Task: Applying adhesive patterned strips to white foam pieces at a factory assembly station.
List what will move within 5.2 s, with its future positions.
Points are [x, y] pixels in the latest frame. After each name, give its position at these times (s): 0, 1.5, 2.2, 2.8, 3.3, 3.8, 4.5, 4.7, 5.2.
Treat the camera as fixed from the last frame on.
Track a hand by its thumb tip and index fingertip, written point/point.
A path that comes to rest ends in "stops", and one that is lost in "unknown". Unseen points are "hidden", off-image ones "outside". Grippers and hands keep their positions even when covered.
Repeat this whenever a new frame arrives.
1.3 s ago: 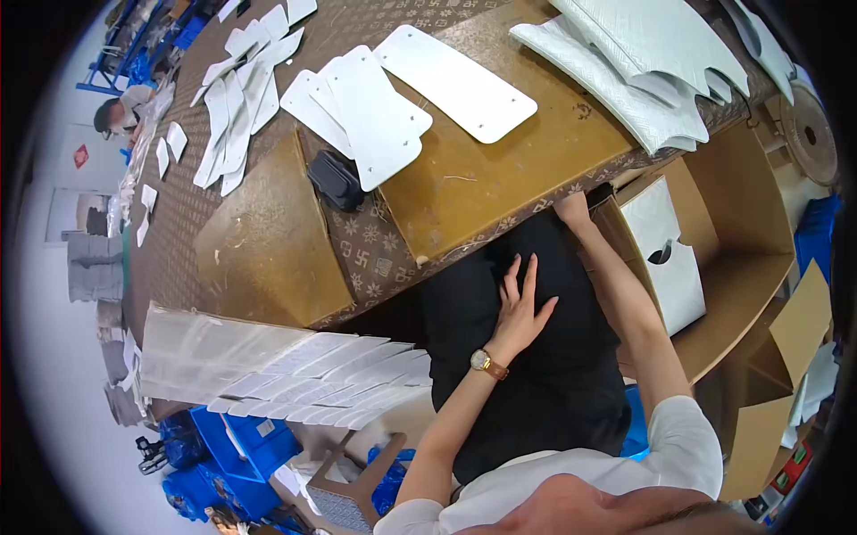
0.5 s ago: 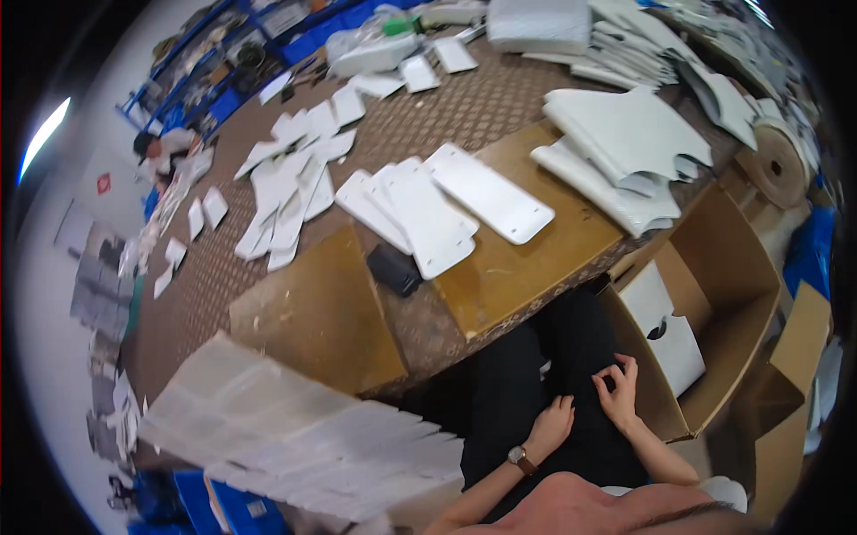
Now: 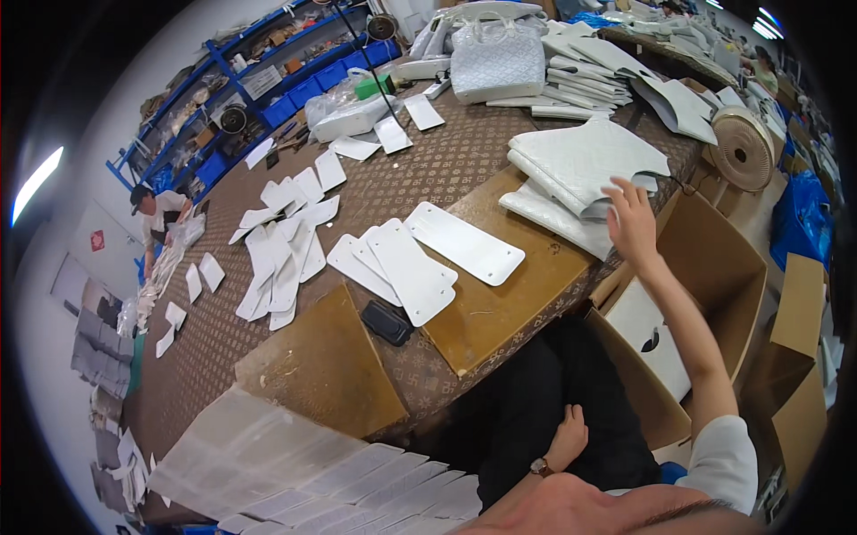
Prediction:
white embossed bag shell: [587, 158] [636, 440] [627, 412] [592, 407] [582, 415] [567, 398] [614, 378] [613, 384] [608, 384]
left hand: [583, 423]/[578, 410] [641, 431]/[649, 440] [597, 492]/[614, 476] [570, 467]/[564, 443] [540, 456]/[505, 447] [557, 481]/[548, 421] [437, 526]/[563, 499] [507, 439]/[509, 440] [395, 463]/[377, 469]
right hand: [613, 209]/[609, 195] [680, 457]/[662, 438] [700, 402]/[688, 403] [632, 414]/[648, 412] [639, 388]/[654, 395] [643, 393]/[636, 395] [686, 361]/[661, 363] [697, 351]/[669, 352] [656, 333]/[648, 343]

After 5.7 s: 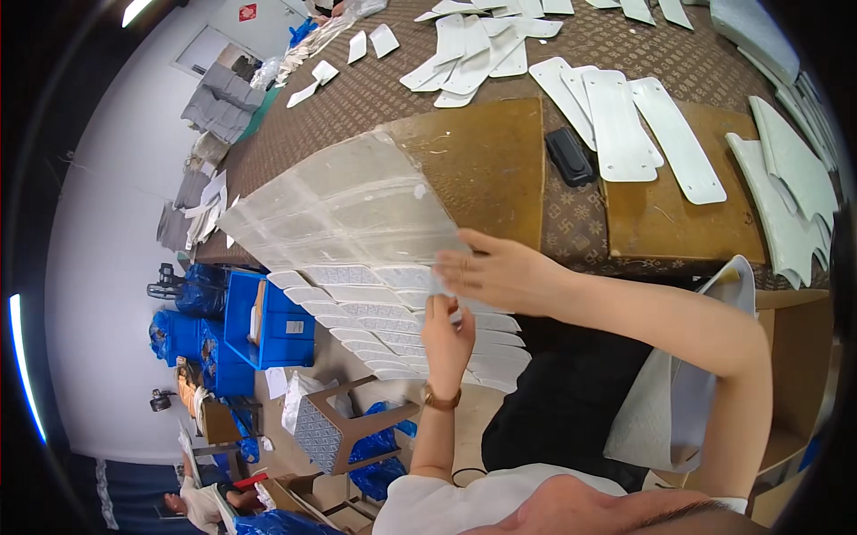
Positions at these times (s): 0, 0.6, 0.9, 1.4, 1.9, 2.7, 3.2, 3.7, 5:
white patterned strip: [418, 281] [288, 271] [706, 229] [778, 314] [518, 174] [469, 201] stops
left hand: [462, 309]/[451, 306] [366, 367]/[361, 376] [593, 336]/[613, 338] [574, 342]/[587, 326] [541, 268]/[544, 250] [452, 282]/[417, 259] [448, 279]/[418, 255] [438, 279]/[410, 250] [534, 256]/[530, 235]
right hand: [483, 286]/[451, 276] [466, 218]/[451, 220] [738, 185]/[732, 160] [809, 259]/[795, 250] [570, 156]/[573, 144] [518, 327]/[531, 314] [501, 329]/[505, 321] [488, 352]/[489, 345] [717, 171]/[701, 200]

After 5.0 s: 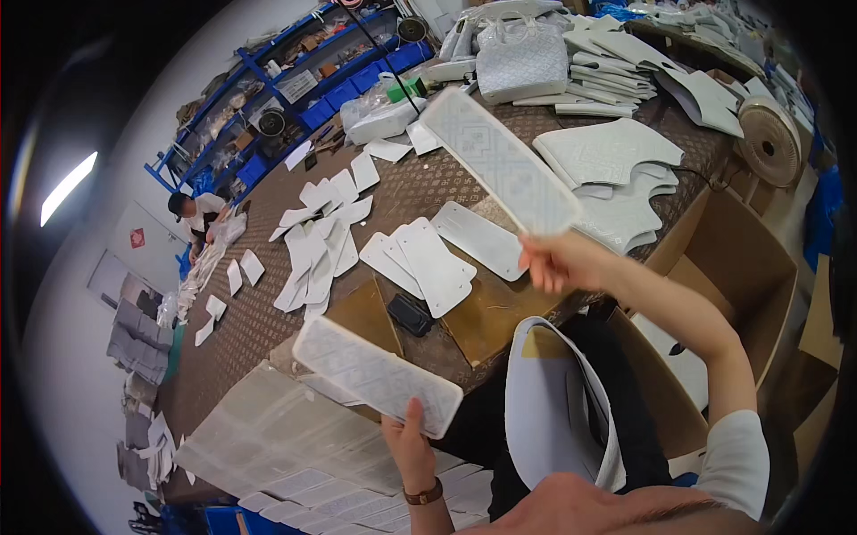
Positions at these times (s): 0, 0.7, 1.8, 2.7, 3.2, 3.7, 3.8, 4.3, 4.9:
white embossed bag shell: [560, 408] [560, 408] [560, 408] [599, 385] [607, 376] [605, 373] [605, 373] [608, 371] [600, 374]
white patterned strip: [501, 163] [541, 194] [551, 183] stops
white patterned strip: [378, 376] [448, 362] [625, 347] [640, 420] [633, 415] [631, 416] [631, 416] [627, 413] [623, 413]
left hand: [421, 397]/[414, 383] [474, 406]/[468, 391] [515, 367]/[498, 330] [566, 331]/[580, 306] [568, 319]/[582, 311] stops
right hand: [524, 239]/[526, 270] [533, 196]/[524, 230] [578, 281]/[562, 261] [611, 360]/[600, 321] [607, 350]/[597, 315] [604, 350]/[594, 314] [604, 350]/[594, 314] stops

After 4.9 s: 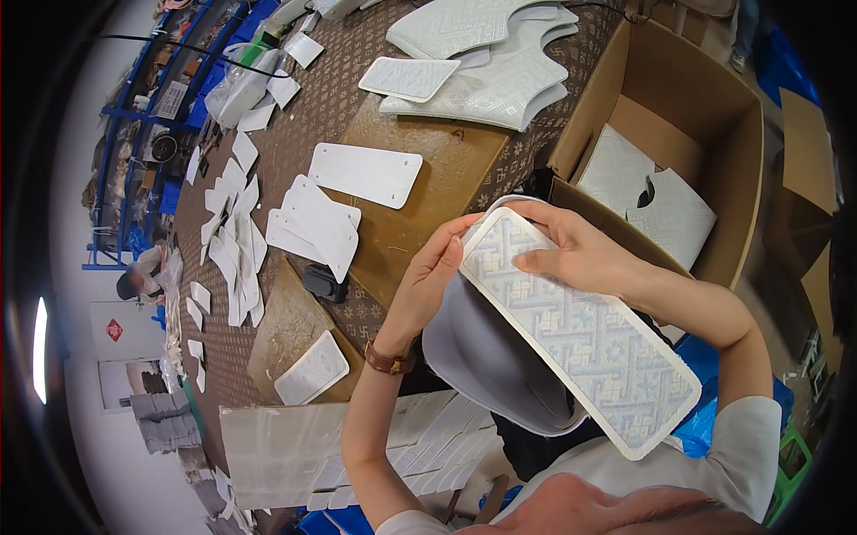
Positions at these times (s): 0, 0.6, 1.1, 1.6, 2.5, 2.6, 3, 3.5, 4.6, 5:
white embossed bag shell: [489, 348] [484, 350] [484, 347] [484, 346] [503, 282] [510, 291] [605, 302] [614, 343] [585, 335] [569, 337]
white patterned strip: [580, 330] [575, 335] [582, 332] [579, 329] [599, 303] [606, 305] [708, 244] [820, 214] [564, 291] [574, 297]
left hand: [459, 239]/[481, 218] [456, 217]/[476, 228] [484, 226]/[495, 237] [479, 234]/[490, 250] [559, 390]/[565, 375] [565, 414]/[573, 398] [573, 403]/[583, 402] [489, 337]/[504, 318] [467, 273]/[472, 231] [477, 262]/[483, 220]
right hand: [518, 265]/[495, 220] [514, 271]/[491, 225] [522, 270]/[502, 221] [519, 269]/[502, 218] [554, 243]/[539, 201] [566, 241]/[555, 203] [752, 224]/[693, 234] [806, 301]/[745, 204] [566, 314]/[553, 246] [512, 263]/[515, 250]

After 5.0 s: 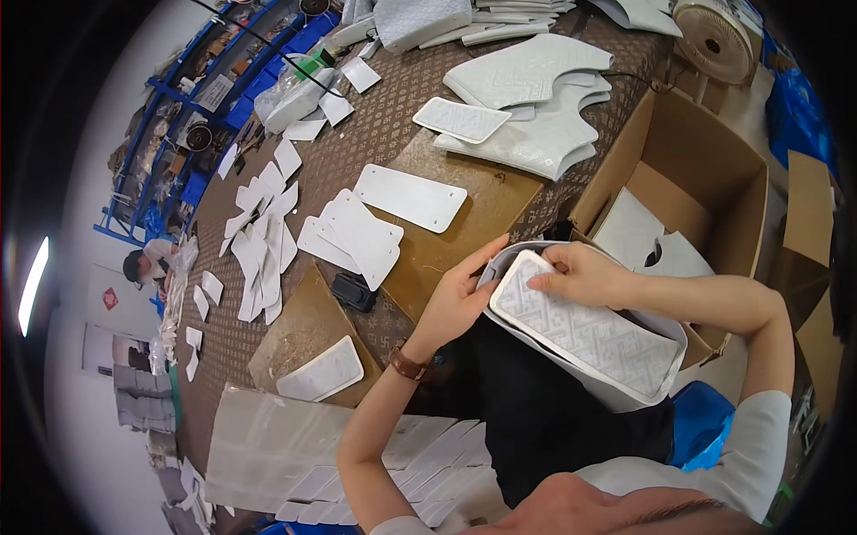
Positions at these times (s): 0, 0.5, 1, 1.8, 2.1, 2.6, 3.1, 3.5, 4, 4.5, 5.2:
white embossed bag shell: [576, 361] [566, 358] [565, 356] [560, 364] stops
left hand: [504, 285]/[513, 250] [501, 289]/[506, 255] [504, 301]/[508, 253] [500, 309]/[512, 256] [498, 314]/[512, 258] unknown
right hand: [533, 290]/[535, 281] [527, 278]/[518, 262] [527, 278]/[520, 268] [525, 281]/[520, 273] [525, 281]/[521, 272] [524, 286]/[519, 278] [520, 284]/[515, 277] [522, 285]/[516, 280] [517, 285]/[511, 279] [516, 285]/[515, 281] [522, 285]/[523, 282]

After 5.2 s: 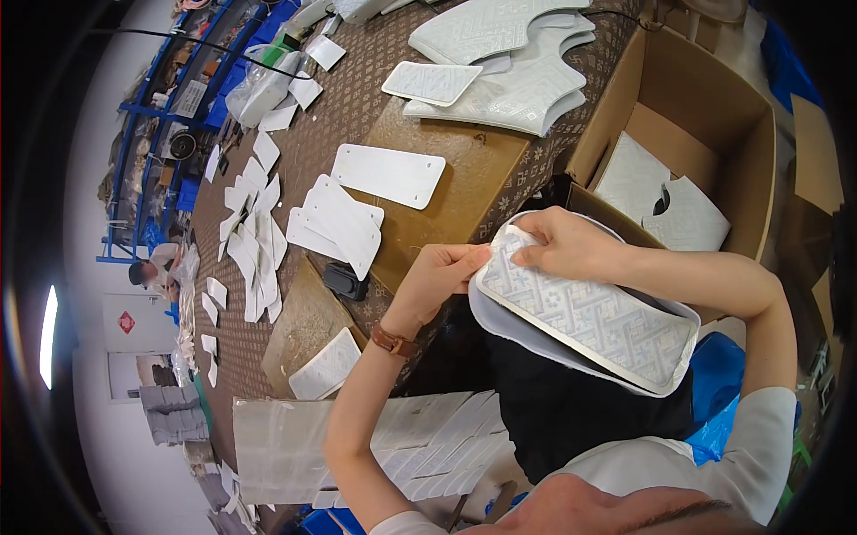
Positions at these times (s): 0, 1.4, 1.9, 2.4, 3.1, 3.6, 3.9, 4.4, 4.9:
white embossed bag shell: [565, 348] [593, 400] [576, 413] [557, 403] [569, 405] [570, 399] [570, 401] [565, 409] [560, 417]
white patterned strip: [587, 310] [573, 375] [548, 388] [528, 380] [531, 381] [532, 377] [531, 379] [534, 378] [530, 384]
left hand: [486, 251]/[499, 254] [484, 364]/[499, 342] [449, 399]/[456, 376] [432, 384]/[438, 368] [435, 389]/[444, 382] [432, 381]/[442, 377] [445, 396]/[452, 366] [453, 418]/[465, 366] [462, 416]/[467, 375]
right hand: [517, 259]/[520, 254] [631, 317]/[631, 276] [601, 340]/[599, 313] [571, 343]/[573, 320] [568, 340]/[568, 324] [571, 333]/[569, 316] [570, 334]/[570, 316] [582, 330]/[583, 311] [580, 336]/[584, 317]

